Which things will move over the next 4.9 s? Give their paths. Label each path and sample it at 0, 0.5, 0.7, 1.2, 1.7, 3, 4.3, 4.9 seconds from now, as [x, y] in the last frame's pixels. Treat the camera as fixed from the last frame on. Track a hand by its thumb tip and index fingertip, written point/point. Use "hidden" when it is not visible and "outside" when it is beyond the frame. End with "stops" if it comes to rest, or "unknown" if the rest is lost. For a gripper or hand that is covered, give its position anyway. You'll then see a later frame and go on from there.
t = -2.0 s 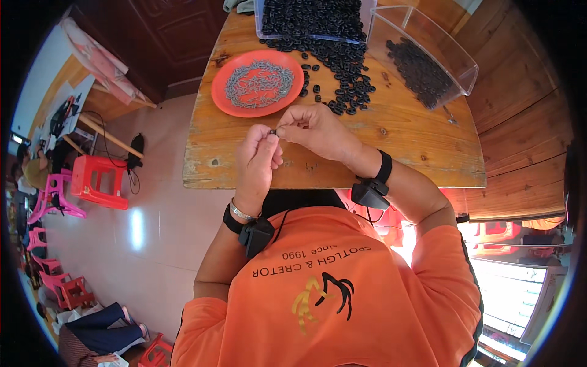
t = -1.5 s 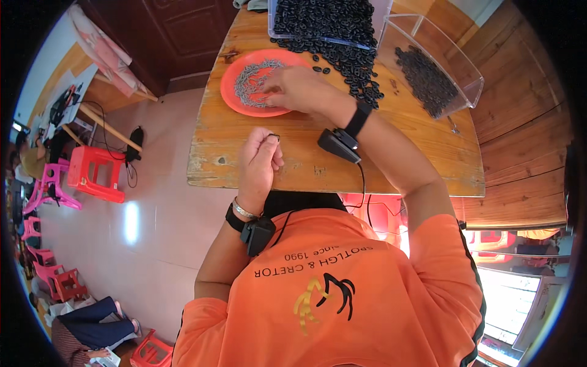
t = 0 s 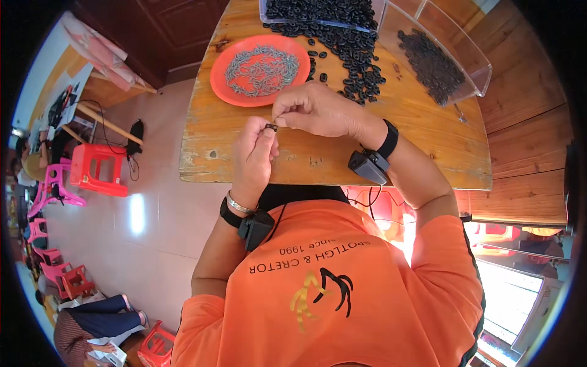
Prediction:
black oval plastic buckle ring: hidden hidden hidden hidden hidden hidden [303, 91] [300, 110]
right hand: [283, 124]/[285, 121] [276, 121]/[279, 121] [277, 123]/[280, 122] [278, 123]/[280, 119] [278, 124]/[283, 120] [329, 73]/[324, 70] [303, 95]/[295, 91] [314, 97]/[311, 88]

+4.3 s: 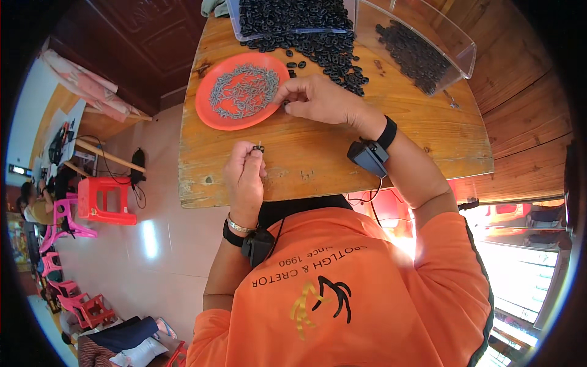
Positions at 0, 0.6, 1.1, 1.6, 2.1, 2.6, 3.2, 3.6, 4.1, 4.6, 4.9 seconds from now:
black oval plastic buckle ring: [286, 105] [287, 124] [284, 126] [272, 133] [258, 134] [257, 137] [253, 140] [251, 141] [253, 147] [251, 152] [251, 155]
left hand: [256, 151]/[260, 156] [255, 153]/[259, 156] [255, 152]/[260, 155] [256, 152]/[260, 155] [255, 151]/[259, 155] [255, 151]/[258, 158] [250, 149]/[255, 154] [250, 148]/[256, 155] [255, 156]/[248, 147] [252, 163]/[243, 154] [254, 163]/[250, 156]
right hand: [287, 109]/[278, 107] [298, 108]/[294, 100] [289, 130]/[290, 120] [279, 134]/[279, 127] [264, 134]/[260, 131] [264, 138]/[259, 133] [262, 150]/[254, 140] [261, 153]/[250, 139] [262, 160]/[249, 145] [262, 160]/[245, 150] [261, 157]/[246, 149]

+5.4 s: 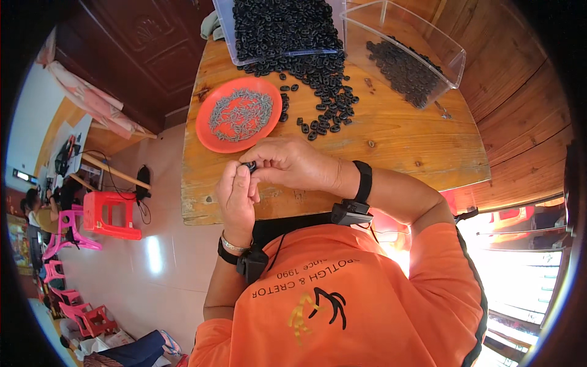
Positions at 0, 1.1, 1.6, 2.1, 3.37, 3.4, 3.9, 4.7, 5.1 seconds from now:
small black plastic buckle insert: hidden hidden hidden hidden [263, 149] [264, 151] [254, 152] [239, 161] [238, 160]
left hand: [239, 166]/[248, 178] [248, 172]/[260, 177] [255, 171]/[265, 177] [257, 173]/[266, 178] [255, 151]/[261, 156] [256, 152]/[262, 157] [259, 158]/[264, 164] [236, 163]/[247, 168] [234, 162]/[243, 168]
right hand: [254, 177]/[246, 163] [337, 34]/[336, 26] [331, 68]/[329, 61] [301, 116]/[306, 111] [266, 150]/[261, 146] [266, 152]/[262, 149] [254, 148]/[251, 142] [242, 158]/[242, 158] [233, 112]/[224, 108]

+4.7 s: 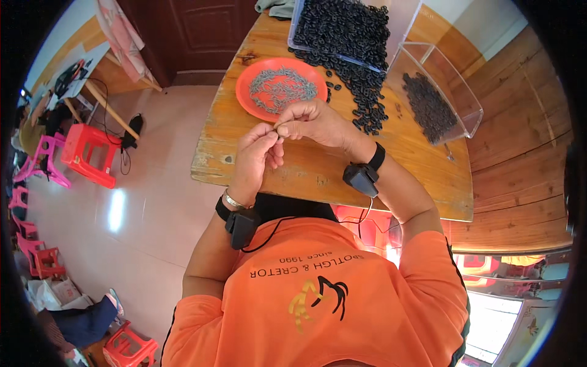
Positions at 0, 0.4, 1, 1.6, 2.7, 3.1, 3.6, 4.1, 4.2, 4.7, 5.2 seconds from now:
small black plastic buckle insert: [276, 131] [273, 131] [273, 131] [274, 132] [292, 142] [295, 142] [293, 142] [292, 142] [291, 143] [294, 146] [290, 140]
left hand: [273, 132]/[280, 140] [269, 130]/[275, 140] [271, 132]/[276, 142] [271, 133]/[276, 142] [291, 145]/[289, 150] [293, 145]/[289, 150] [292, 145]/[288, 150] [292, 144]/[288, 151] [291, 145]/[288, 150] [294, 149]/[291, 155] [290, 143]/[290, 154]
right hand: [282, 129]/[280, 130] [273, 86]/[264, 79] [282, 91]/[283, 88] [285, 88]/[287, 94] [307, 141]/[307, 135] [307, 142]/[309, 137] [306, 140]/[308, 136] [304, 141]/[305, 137] [304, 141]/[305, 138] [303, 147]/[307, 142] [344, 98]/[342, 89]

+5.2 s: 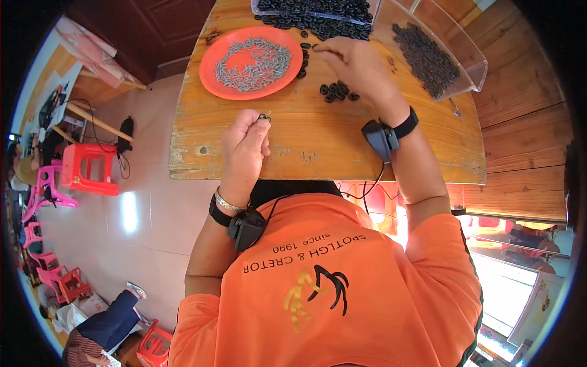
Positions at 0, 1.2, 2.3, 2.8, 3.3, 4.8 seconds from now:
small black plastic buckle insert: [264, 117] [282, 123] [282, 125] [280, 125] [277, 123] [265, 119]
small silver metal pin: [269, 114] [287, 120] [287, 121] [285, 121] hidden hidden
black oval plastic buckle ring: hidden hidden hidden [290, 89] [271, 113] [265, 111]
left hand: [264, 120]/[266, 132] [280, 127]/[285, 135] [281, 126]/[284, 136] [280, 127]/[282, 135] [274, 124]/[282, 127] [263, 119]/[268, 126]
right hand: [322, 58]/[318, 49] [324, 90]/[321, 82] [321, 82]/[315, 78] [295, 93]/[290, 85] [277, 111]/[275, 108] [274, 117]/[271, 109]

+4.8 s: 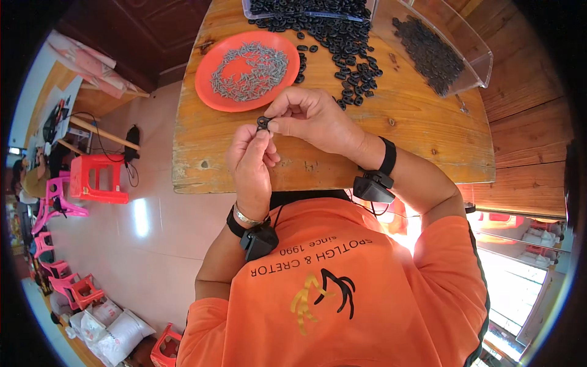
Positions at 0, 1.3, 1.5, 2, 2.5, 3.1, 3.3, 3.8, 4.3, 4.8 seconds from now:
left hand: [261, 130]/[267, 137] [273, 137]/[276, 145] [273, 137]/[274, 148] [268, 135]/[270, 145] [261, 134]/[268, 144] [264, 132]/[269, 141] [269, 135]/[265, 135] [269, 136]/[262, 130] [264, 138]/[259, 139] [265, 136]/[261, 132]
right hand: [272, 127]/[268, 119] [275, 123]/[271, 118] [276, 125]/[270, 120] [274, 126]/[267, 120] [271, 140]/[268, 129] [273, 134]/[262, 121] [277, 136]/[260, 121] [274, 133]/[256, 121] [270, 133]/[255, 126] [273, 123]/[260, 116]

